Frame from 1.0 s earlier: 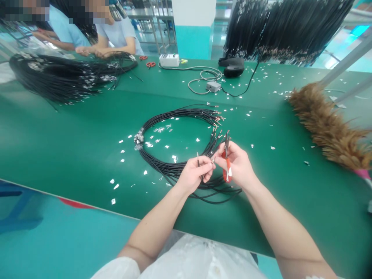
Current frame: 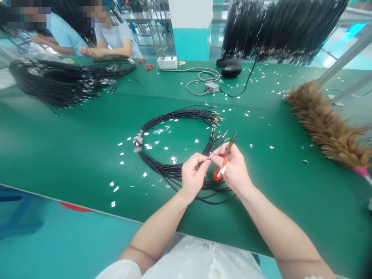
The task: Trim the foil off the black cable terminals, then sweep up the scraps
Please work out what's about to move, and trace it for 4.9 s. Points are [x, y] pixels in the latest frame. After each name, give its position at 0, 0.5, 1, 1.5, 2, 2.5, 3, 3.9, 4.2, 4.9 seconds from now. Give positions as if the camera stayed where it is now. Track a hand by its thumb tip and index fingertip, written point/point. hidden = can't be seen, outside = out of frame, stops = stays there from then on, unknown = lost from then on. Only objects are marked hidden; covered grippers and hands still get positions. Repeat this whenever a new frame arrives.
red-handled scissors: [224, 161] [222, 165] [219, 171] [222, 172] [223, 172] [227, 163] [221, 163] [220, 173] [226, 162] [219, 164]
left hand: [210, 161]/[210, 163] [211, 164]/[210, 167] [202, 154]/[201, 160] [206, 157]/[205, 162] [208, 159]/[207, 164] [203, 157]/[203, 160] [209, 164]/[207, 169] [216, 174]/[213, 180] [213, 166]/[211, 165] [208, 160]/[206, 162]
right hand: [212, 156]/[223, 153] [216, 163]/[223, 158] [207, 170]/[217, 165] [208, 171]/[217, 167] [209, 172]/[217, 168] [212, 160]/[215, 153] [210, 160]/[218, 157] [215, 168]/[220, 166] [217, 155]/[222, 155] [209, 157]/[217, 156]

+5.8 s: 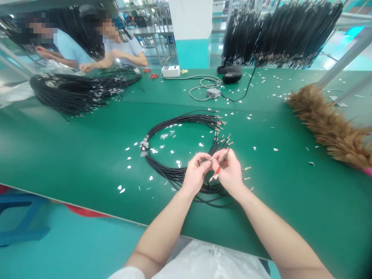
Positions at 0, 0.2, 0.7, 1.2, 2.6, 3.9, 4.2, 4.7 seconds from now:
red-handled scissors: [220, 167] [219, 168] [215, 175] [217, 168] [232, 175] [235, 172] [223, 168] [240, 156]
left hand: [213, 161]/[210, 158] [211, 159]/[208, 158] [204, 159]/[203, 157] [199, 162]/[200, 168] [213, 161]/[215, 167] [211, 158]/[217, 164] [215, 161]/[218, 161] [222, 165]/[221, 167]
right hand: [213, 159]/[220, 162] [214, 160]/[218, 161] [205, 168]/[210, 168] [209, 161]/[214, 162] [230, 167]/[235, 171] [225, 164]/[224, 161] [225, 164]/[214, 163] [230, 152]/[234, 147]

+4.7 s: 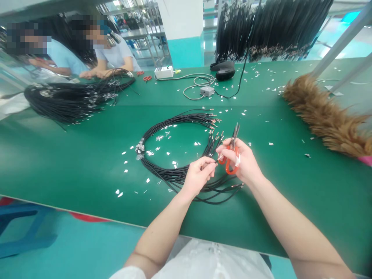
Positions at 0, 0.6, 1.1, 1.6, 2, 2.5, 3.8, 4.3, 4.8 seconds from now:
red-handled scissors: [232, 153] [224, 163] [226, 168] [228, 166] [229, 170] stops
left hand: [216, 163]/[215, 166] [214, 162]/[215, 165] [211, 158]/[209, 161] [211, 160]/[208, 163] stops
right hand: [222, 150]/[226, 144] [215, 155]/[219, 152] [219, 163]/[227, 163] [221, 163]/[231, 164] [221, 165]/[232, 167] [224, 163]/[233, 168] [223, 167]/[232, 167] [227, 166]/[233, 169] [225, 163]/[229, 166]

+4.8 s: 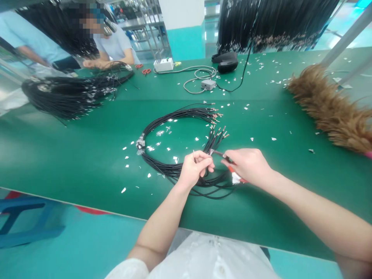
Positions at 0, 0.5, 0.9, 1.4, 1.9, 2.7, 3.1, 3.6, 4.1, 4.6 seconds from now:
red-handled scissors: [231, 164] [225, 151] [226, 149] [224, 154] [212, 162] [227, 163] [224, 168] [223, 162] [222, 154] [223, 157]
left hand: [213, 158]/[210, 161] [211, 158]/[212, 163] [207, 156]/[208, 161] [211, 155]/[210, 158] [203, 151]/[199, 145] [202, 147]/[202, 150] [203, 150]/[203, 153] [206, 150]/[203, 148] [204, 151]/[204, 153] [206, 152]/[207, 153]
right hand: [226, 158]/[231, 161] [208, 154]/[215, 146] [210, 147]/[216, 142] [211, 151]/[217, 147] [200, 161]/[210, 157] [211, 161]/[213, 163] [211, 165]/[213, 173] [214, 162]/[214, 157] [216, 150]/[222, 149] [219, 152]/[226, 156]

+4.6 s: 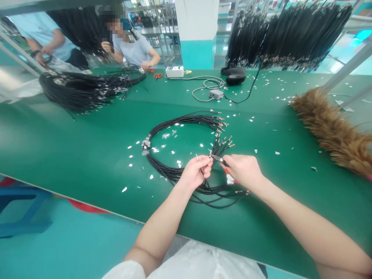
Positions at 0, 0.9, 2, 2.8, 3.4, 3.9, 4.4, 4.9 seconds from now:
red-handled scissors: [227, 167] [218, 167] [227, 156] [229, 172] [230, 171] [226, 164] [227, 163] [225, 161]
left hand: [212, 159]/[212, 161] [210, 155]/[210, 156] [217, 164]/[216, 168] [214, 162]/[210, 163] [211, 162]/[208, 164] [215, 164]/[211, 167] [217, 165]/[215, 166] [217, 166]/[215, 170]
right hand: [224, 161]/[230, 166] [207, 170]/[213, 162] [217, 156]/[221, 153] [218, 173]/[226, 169] [220, 172]/[227, 168] [213, 159]/[218, 154] [216, 158]/[223, 155] [213, 159]/[219, 154]

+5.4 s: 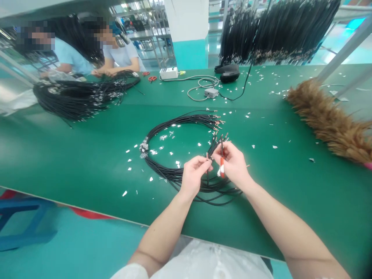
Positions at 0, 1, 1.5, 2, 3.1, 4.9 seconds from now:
red-handled scissors: [222, 161] [219, 169] [233, 181] [236, 183] [277, 171] [284, 168]
looped bundle of black cables: [170, 174] [168, 173] [169, 173] [172, 174] [178, 171] [157, 147]
left hand: [210, 162]/[209, 164] [203, 154]/[202, 158] [207, 155]/[206, 160] [207, 160]/[208, 164] [189, 180]/[185, 171] [146, 161]/[151, 154]
right hand: [214, 155]/[218, 153] [209, 165]/[214, 163] [216, 177]/[222, 184] [220, 175]/[220, 186] [279, 174]/[276, 168] [187, 120]/[188, 118]

